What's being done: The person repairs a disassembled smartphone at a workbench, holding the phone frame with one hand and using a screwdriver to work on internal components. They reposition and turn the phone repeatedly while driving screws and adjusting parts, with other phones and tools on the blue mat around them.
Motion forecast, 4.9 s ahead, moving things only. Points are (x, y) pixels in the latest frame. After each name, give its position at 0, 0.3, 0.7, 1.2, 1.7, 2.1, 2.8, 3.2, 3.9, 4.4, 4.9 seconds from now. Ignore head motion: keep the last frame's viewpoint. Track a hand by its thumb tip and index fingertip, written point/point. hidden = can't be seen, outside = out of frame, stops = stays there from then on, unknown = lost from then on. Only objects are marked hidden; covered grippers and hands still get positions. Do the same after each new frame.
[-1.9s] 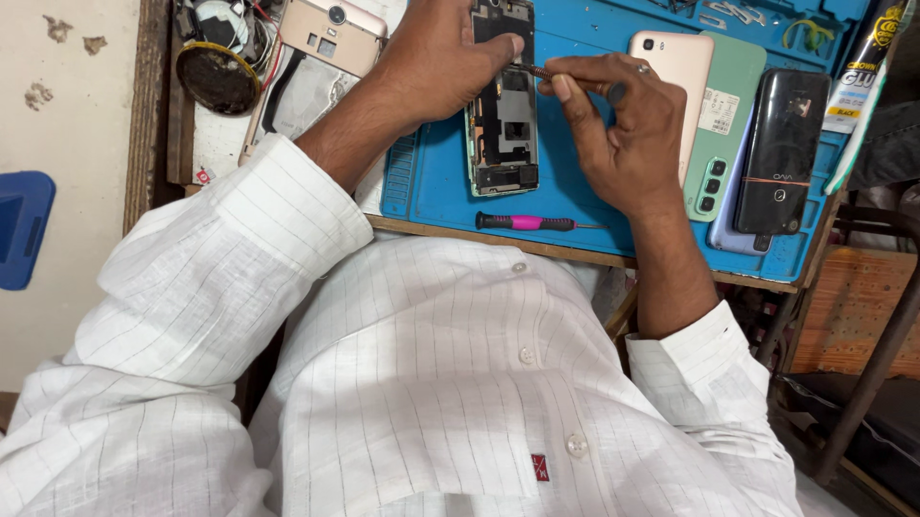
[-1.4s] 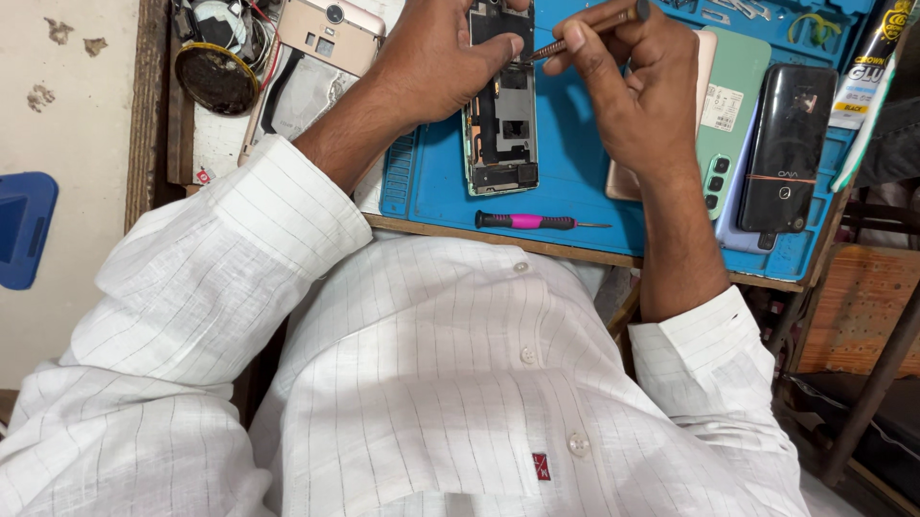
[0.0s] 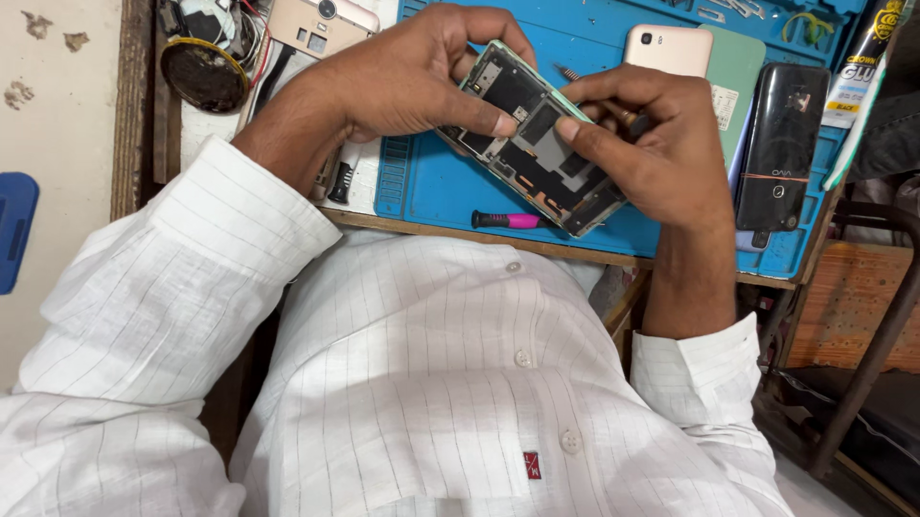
disassembled green-edged smartphone: (536, 138) (585, 101) (617, 92) (603, 82) (603, 87) (599, 82) (570, 48) (562, 44) stops
copper-colored precision screwdriver: (598, 101) (704, 135) (699, 115) (694, 95) (689, 111) (689, 107) (613, 138) (580, 144) (552, 139) (559, 143) (563, 147)
left hand: (509, 133)/(527, 79) (516, 98)/(529, 41) (542, 123)/(546, 92) (543, 133)/(521, 122) (542, 122)/(537, 109) (535, 129)/(530, 111) (525, 108)/(505, 86) (524, 107)/(517, 74) (527, 102)/(517, 74) (527, 105)/(520, 74) (527, 110)/(515, 79)
right hand: (568, 128)/(571, 100) (696, 106)/(660, 49) (671, 85)/(672, 119) (648, 73)/(648, 70) (640, 78)/(639, 72) (648, 80)/(646, 68) (617, 150)/(596, 116) (551, 138)/(557, 116) (531, 148)/(536, 131) (540, 148)/(542, 131) (542, 150)/(545, 131)

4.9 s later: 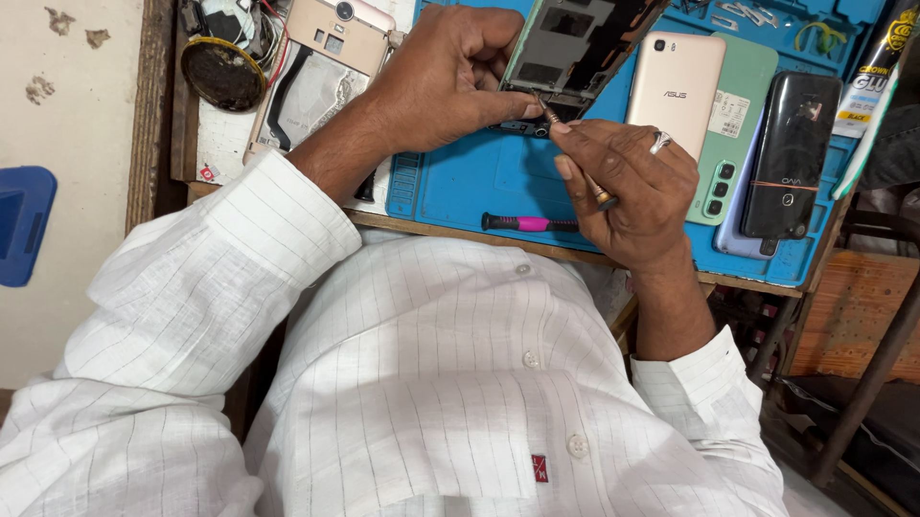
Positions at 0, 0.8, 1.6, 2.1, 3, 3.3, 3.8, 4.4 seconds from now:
disassembled green-edged smartphone: (578, 46) (588, 42) (565, 34) (572, 31) (599, 53) (598, 53) (577, 37) (592, 43)
copper-colored precision screwdriver: (574, 151) (566, 152) (612, 83) (566, 134) (611, 137) (611, 127) (595, 87) (721, 154)
left hand: (537, 113)/(526, 83) (539, 110)/(533, 83) (538, 101)/(543, 61) (540, 93)/(542, 65) (541, 125)/(535, 96) (542, 126)/(537, 94) (536, 110)/(539, 74) (539, 88)/(552, 51)
right hand: (553, 153)/(556, 135) (550, 154)/(552, 153) (585, 80)/(572, 67) (541, 118)/(545, 98) (585, 131)/(576, 111) (582, 121)/(571, 107) (556, 86)/(556, 86) (713, 119)/(708, 81)

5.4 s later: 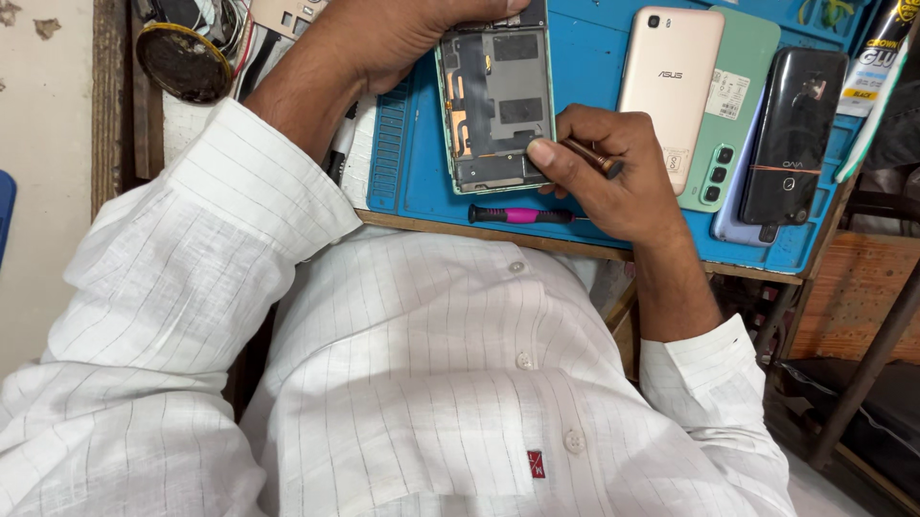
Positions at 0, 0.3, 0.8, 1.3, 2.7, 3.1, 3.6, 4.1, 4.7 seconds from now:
disassembled green-edged smartphone: (493, 72) (493, 72) (497, 74) (523, 78) (499, 69) (501, 69) (503, 71) (506, 77) (500, 85)
copper-colored precision screwdriver: (586, 155) (581, 157) (601, 79) (613, 79) (663, 67) (604, 102) (589, 96) (582, 106) (600, 45)
left hand: (515, 3)/(509, 16) (513, 23)/(504, 19) (517, 55)/(506, 40) (553, 44)/(538, 28) outside/(510, 0) outside outside (520, 16)/(507, 28) (518, 22)/(510, 22)
right hand: (536, 148)/(546, 168) (529, 153)/(548, 174) (564, 60)/(544, 45) (581, 58)/(565, 73) (659, 75)/(628, 34) (582, 97)/(586, 66) (562, 99)/(569, 64) (558, 85)/(558, 73) (567, 58)/(562, 52)

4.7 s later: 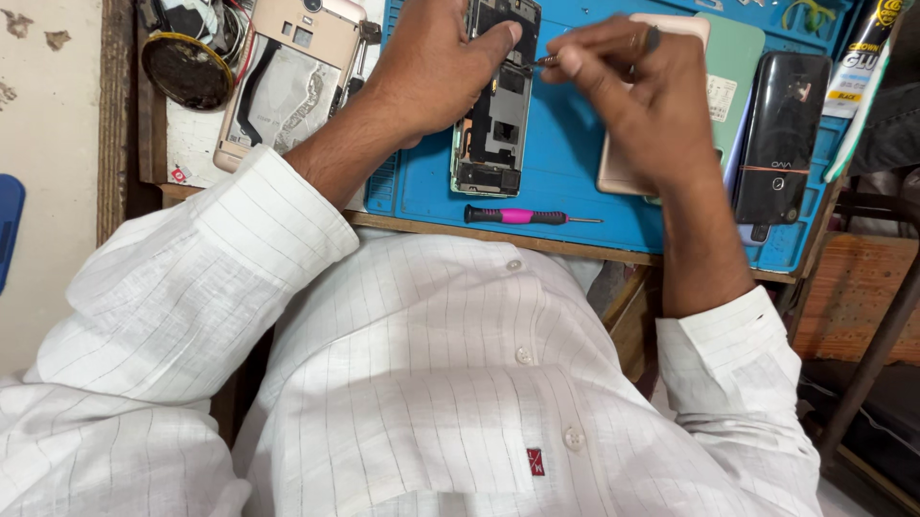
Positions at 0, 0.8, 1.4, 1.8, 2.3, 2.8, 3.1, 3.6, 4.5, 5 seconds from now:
copper-colored precision screwdriver: (592, 52) (592, 25) (601, 106) (575, 113) (587, 48) (563, 24) (595, 56) (566, 119) (580, 25) (630, 5)
left hand: (513, 32)/(505, 32) (516, 35)/(504, 33) (514, 30)/(512, 27) (513, 31)/(505, 27) (518, 32)/(507, 27) (517, 48)/(506, 28) (518, 42)/(503, 35) (516, 37)/(506, 31) (519, 42)/(503, 20) (530, 34)/(508, 4)
right hand: (560, 65)/(555, 59) (572, 31)/(559, 35) (578, 99)/(577, 74) (546, 107)/(546, 83) (558, 54)/(557, 53) (562, 23)/(555, 31) (578, 62)/(566, 48) (541, 107)/(539, 91) (553, 44)/(556, 46) (611, 17)/(592, 25)

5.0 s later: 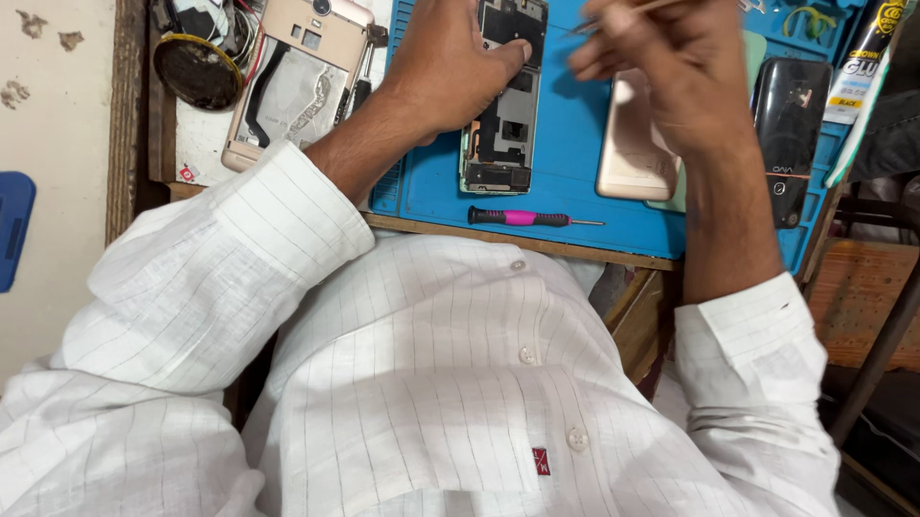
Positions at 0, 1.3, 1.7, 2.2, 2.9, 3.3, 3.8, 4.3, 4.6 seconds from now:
disassembled green-edged smartphone: (503, 89) (516, 75) (513, 67) (525, 50) (523, 44) (528, 22) (526, 21) (514, 31) (505, 33)
copper-colored precision screwdriver: (632, 11) (617, 57) (605, 53) (619, 42) (618, 40) (608, 53) (606, 58) (594, 64) (584, 71)
left hand: (533, 39)/(512, 9) (512, 47)/(505, 46) (492, 38)/(501, 5) (479, 16)/outside (479, 9)/outside outside/(480, 39) (493, 25)/(478, 32) (494, 30)/(498, 1) (494, 35)/outside
right hand: (614, 22)/(595, 30) (590, 36)/(563, 43) (574, 40)/(554, 15) (590, 30)/outside (589, 34)/outside (573, 49)/(562, 18) (566, 53)/(559, 15) (549, 65)/(542, 22) (541, 73)/(534, 33)

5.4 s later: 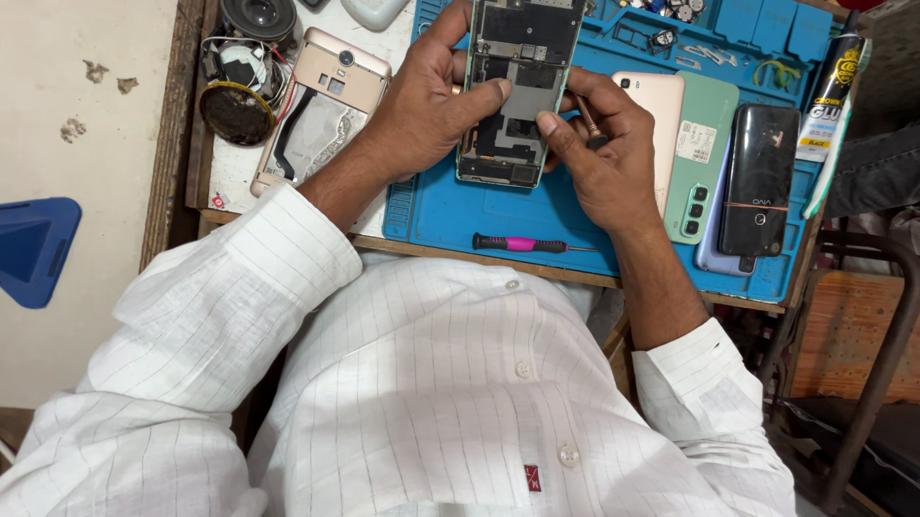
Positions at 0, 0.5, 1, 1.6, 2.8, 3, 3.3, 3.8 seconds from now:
copper-colored precision screwdriver: (586, 116) (591, 115) (592, 113) (593, 114) (613, 85) (630, 95) (600, 122) (584, 112)
left hand: (503, 91)/outside (508, 95)/(505, 10) (503, 96)/(503, 8) (504, 90)/(506, 13) (500, 82)/(504, 12) (501, 81)/(501, 13) (506, 86)/(505, 16) (509, 93)/(514, 23)
right hand: (542, 119)/(547, 74) (544, 119)/(553, 68) (544, 118)/(554, 67) (544, 122)/(556, 67) (573, 96)/(586, 51) (609, 105)/(612, 57) (596, 121)/(572, 97) (566, 116)/(561, 92)

